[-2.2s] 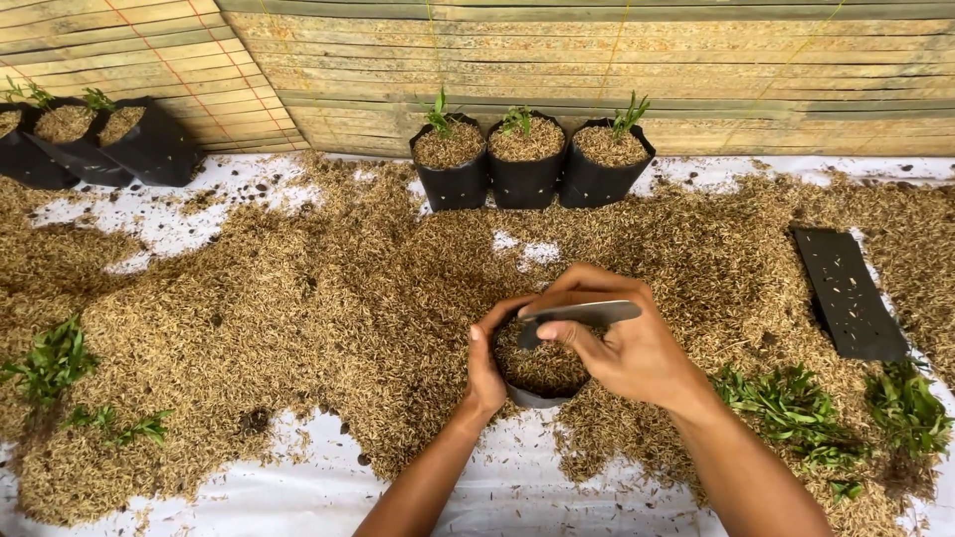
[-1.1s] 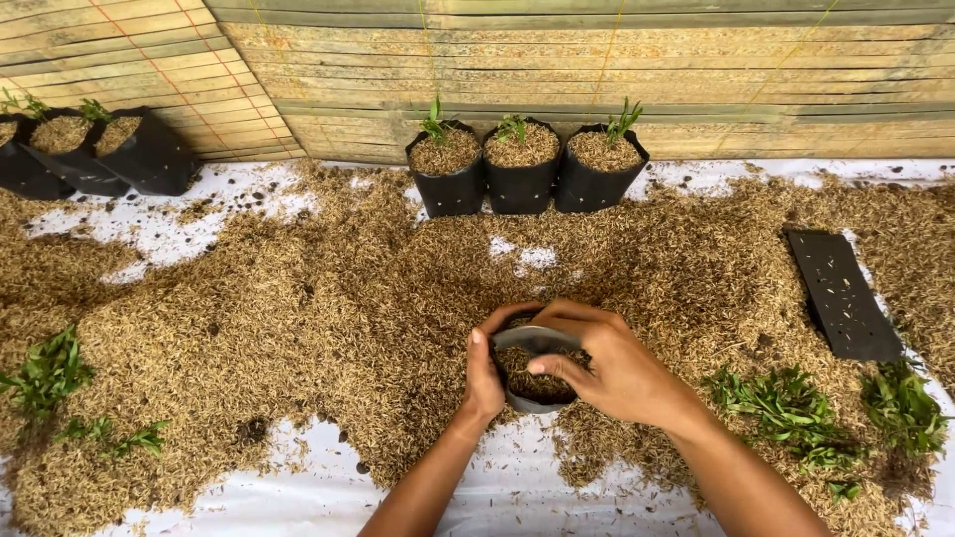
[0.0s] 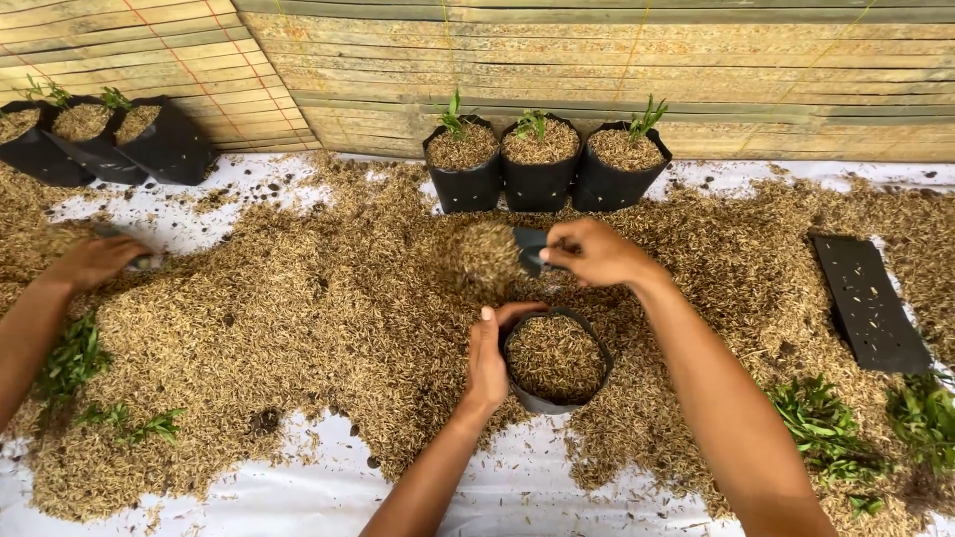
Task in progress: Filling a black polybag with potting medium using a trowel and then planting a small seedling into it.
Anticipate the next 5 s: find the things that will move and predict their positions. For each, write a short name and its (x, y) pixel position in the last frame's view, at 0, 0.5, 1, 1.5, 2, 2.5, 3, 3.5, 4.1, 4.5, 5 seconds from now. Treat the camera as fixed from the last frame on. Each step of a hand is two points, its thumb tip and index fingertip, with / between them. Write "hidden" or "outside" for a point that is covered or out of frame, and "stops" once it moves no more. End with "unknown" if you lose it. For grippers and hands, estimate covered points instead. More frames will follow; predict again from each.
small black hand trowel: (534, 252) (633, 309) (631, 328) (633, 320) (617, 315) (600, 317) (584, 331) (567, 330) (582, 334) (614, 326) (593, 348)
left hand: (486, 302)/(548, 301) (488, 323)/(538, 304) (494, 324)/(554, 305) (493, 329)/(554, 305) (494, 316)/(572, 303) (493, 305)/(573, 304) (494, 291)/(569, 307) (509, 294)/(570, 324) (530, 265)/(573, 334) (540, 265)/(604, 314) (493, 311)/(576, 300)
right hand: (556, 256)/(546, 257) (652, 313)/(650, 318) (645, 333)/(648, 335) (674, 307)/(679, 314) (605, 345)/(594, 332) (574, 333)/(569, 322) (566, 342)/(570, 343) (555, 334)/(554, 336) (569, 333)/(570, 336) (601, 328)/(603, 326) (573, 345)/(571, 344)

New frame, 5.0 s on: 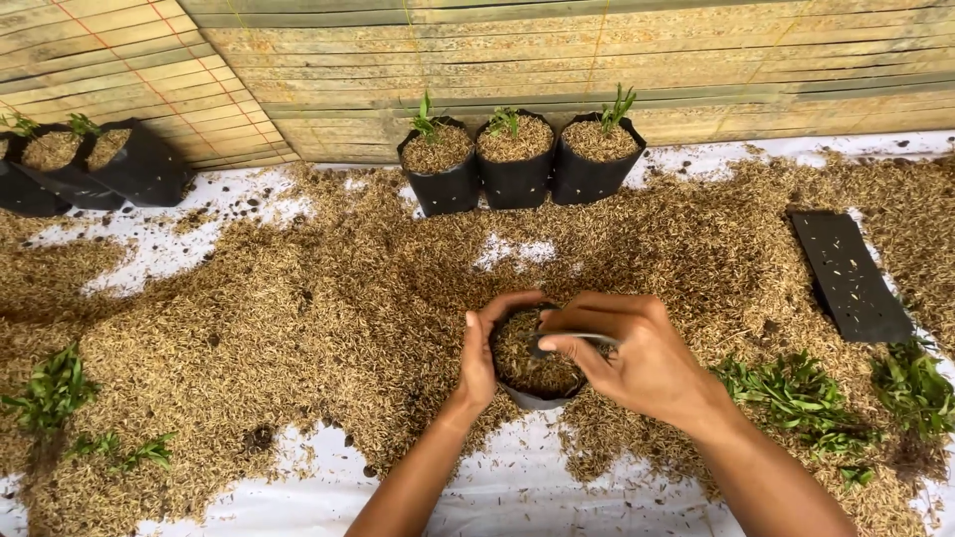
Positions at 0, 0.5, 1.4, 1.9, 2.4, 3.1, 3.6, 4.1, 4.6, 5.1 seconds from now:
small black hand trowel: (567, 339) (553, 328) (564, 286) stops
small green seedling: hidden hidden hidden hidden hidden (758, 354) (725, 349) (707, 343) (727, 350) (727, 352)
bunch of leafy green seedlings: (794, 398) (794, 398) (794, 398) (794, 398) (814, 385) (841, 376) (843, 368) (860, 401) stops
left hand: (470, 310)/(553, 293) (474, 311)/(555, 295) (551, 362)/(544, 364) (556, 371)/(546, 365) (571, 362)/(564, 354) (778, 390)/(785, 370) (712, 357)/(720, 339) (685, 361)/(672, 366) (713, 376)/(716, 357) (720, 384)/(724, 371)
right hand: (547, 337)/(546, 337) (541, 329)/(545, 329) (570, 282)/(559, 248) (674, 304)/(662, 282) (808, 399)/(793, 395) (821, 406)/(827, 366) (820, 388)/(875, 329) (728, 377)/(731, 350) (725, 394)/(716, 379) (731, 394)/(726, 393)

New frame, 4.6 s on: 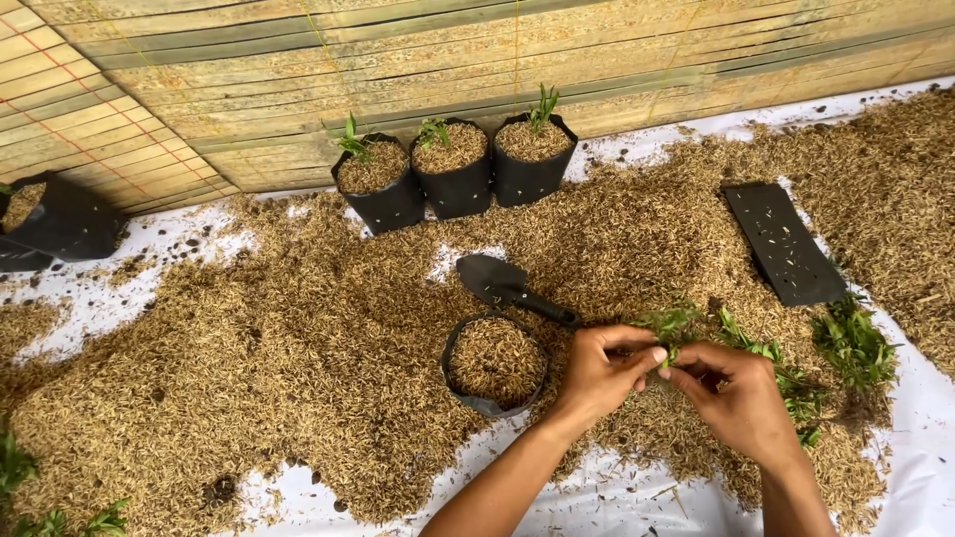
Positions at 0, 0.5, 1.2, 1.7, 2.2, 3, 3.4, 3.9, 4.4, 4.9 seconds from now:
small green seedling: (667, 333) (668, 335) (652, 321) (640, 317) (634, 338) (564, 349) (537, 332) (535, 339) (555, 324) (549, 334)
left hand: (657, 360)/(658, 340) (664, 367)/(667, 354) (642, 346)/(639, 334) (632, 335)/(630, 330) (624, 365)/(621, 351) (569, 390)/(569, 375) (527, 377)/(538, 366) (538, 402)/(540, 405) (548, 389)/(539, 372) (529, 382)/(527, 363)
right hand: (670, 376)/(660, 362) (675, 375)/(671, 375) (674, 366)/(678, 341) (717, 379)/(708, 379) (645, 398)/(643, 387) (581, 371)/(581, 356) (553, 364)/(550, 356) (544, 384)/(546, 379) (546, 371)/(550, 369) (539, 371)/(543, 361)

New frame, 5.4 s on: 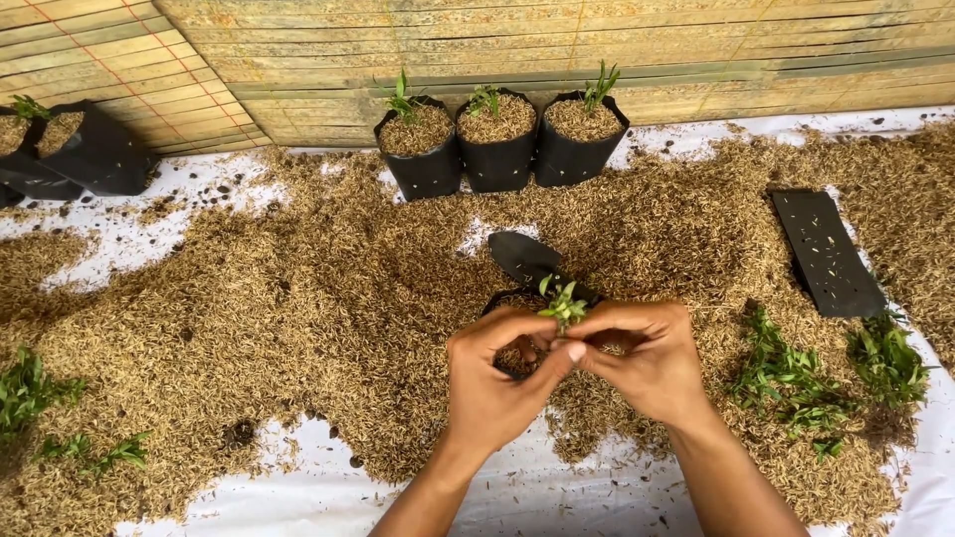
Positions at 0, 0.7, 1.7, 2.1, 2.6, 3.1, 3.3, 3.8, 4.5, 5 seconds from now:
small green seedling: (563, 307) (554, 303) (554, 299) (531, 324) (519, 323) (523, 321) (525, 325) (529, 325) (529, 325) (517, 326)
left hand: (577, 347)/(569, 328) (526, 323)/(534, 313) (525, 348)/(521, 348) (520, 351)/(516, 328) (525, 351)/(516, 330) (519, 339)/(519, 324) (523, 344)/(520, 326) (523, 351)/(515, 329) (539, 376)/(502, 296) (563, 408)/(513, 280)
right hand: (572, 353)/(572, 335) (565, 341)/(553, 327) (553, 320)/(550, 320) (546, 331)/(537, 333) (540, 340)/(536, 338) (545, 377)/(536, 314) (537, 371)/(535, 325) (530, 364)/(527, 324) (567, 359)/(548, 323) (550, 344)/(538, 332)

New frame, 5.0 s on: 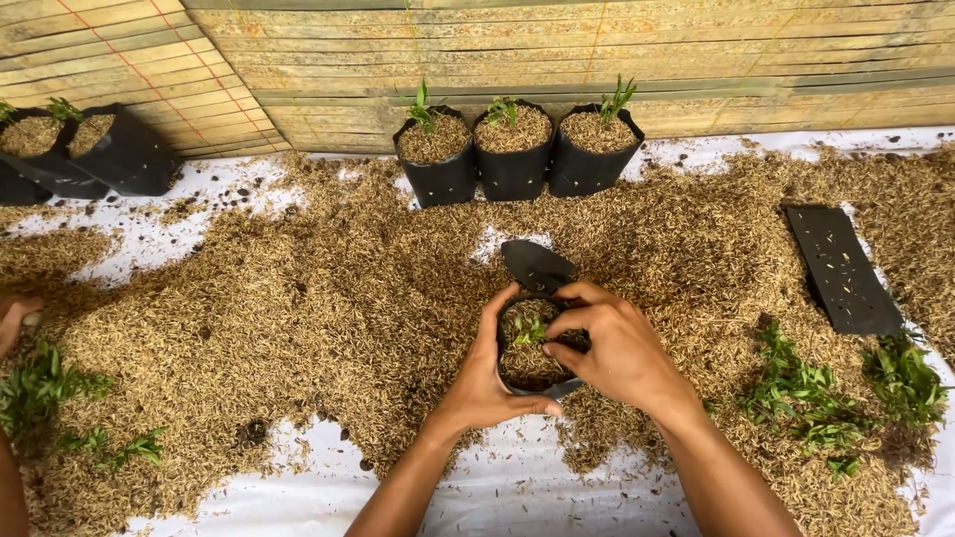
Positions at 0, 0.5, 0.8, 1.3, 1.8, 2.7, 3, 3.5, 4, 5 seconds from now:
small black hand trowel: (552, 276) (552, 276) (552, 276) (566, 264) (557, 238) (608, 256) (601, 270) (594, 271) (595, 263) (537, 301)
small green seedling: (531, 331) (546, 333) (546, 333) (546, 333) (546, 333) (548, 332) (554, 341) stops
left hand: (576, 413)/(528, 286) (501, 316)/(522, 310) (501, 321)/(522, 319) (459, 295)/(466, 287) (456, 295)/(463, 288) (543, 361)/(540, 340) (549, 369)/(546, 350) (545, 368)/(544, 349) (518, 294)/(529, 290) (460, 345)/(519, 285)
right hand: (564, 350)/(551, 338) (584, 330)/(546, 333) (589, 325)/(539, 321) (620, 288)/(603, 271) (600, 236)/(580, 227) (656, 256)/(634, 247) (649, 273)/(622, 261) (642, 266)/(616, 255) (615, 265)/(616, 243) (526, 309)/(518, 308)

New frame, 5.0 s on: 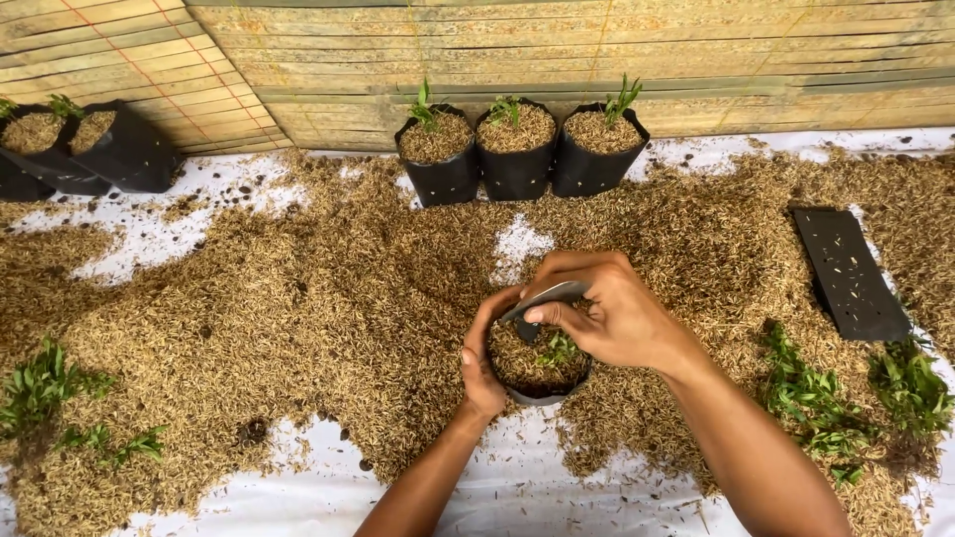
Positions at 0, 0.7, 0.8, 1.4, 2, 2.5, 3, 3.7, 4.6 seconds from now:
small black hand trowel: (543, 304) (536, 310) (529, 318) (559, 284) (593, 279) (574, 298) (613, 295) (579, 359) (605, 361)
small green seedling: (557, 352) (557, 352) (557, 352) (557, 352) (557, 352) (557, 352) (545, 328) (539, 316) (543, 319)
left hand: (464, 346)/(524, 286) (477, 319)/(546, 288) (479, 319)/(549, 289) (478, 279)/(551, 275) (507, 264)/(569, 282) (536, 315)/(580, 291) (565, 338)/(578, 309) (561, 324)/(575, 315) (563, 326)/(578, 320)
right hand: (532, 311)/(523, 310) (520, 319)/(514, 323) (519, 322)/(514, 329) (540, 293)/(539, 299) (580, 290)/(568, 289) (568, 307)/(563, 312) (598, 300)/(593, 297) (573, 359)/(560, 360) (591, 361)/(589, 363)

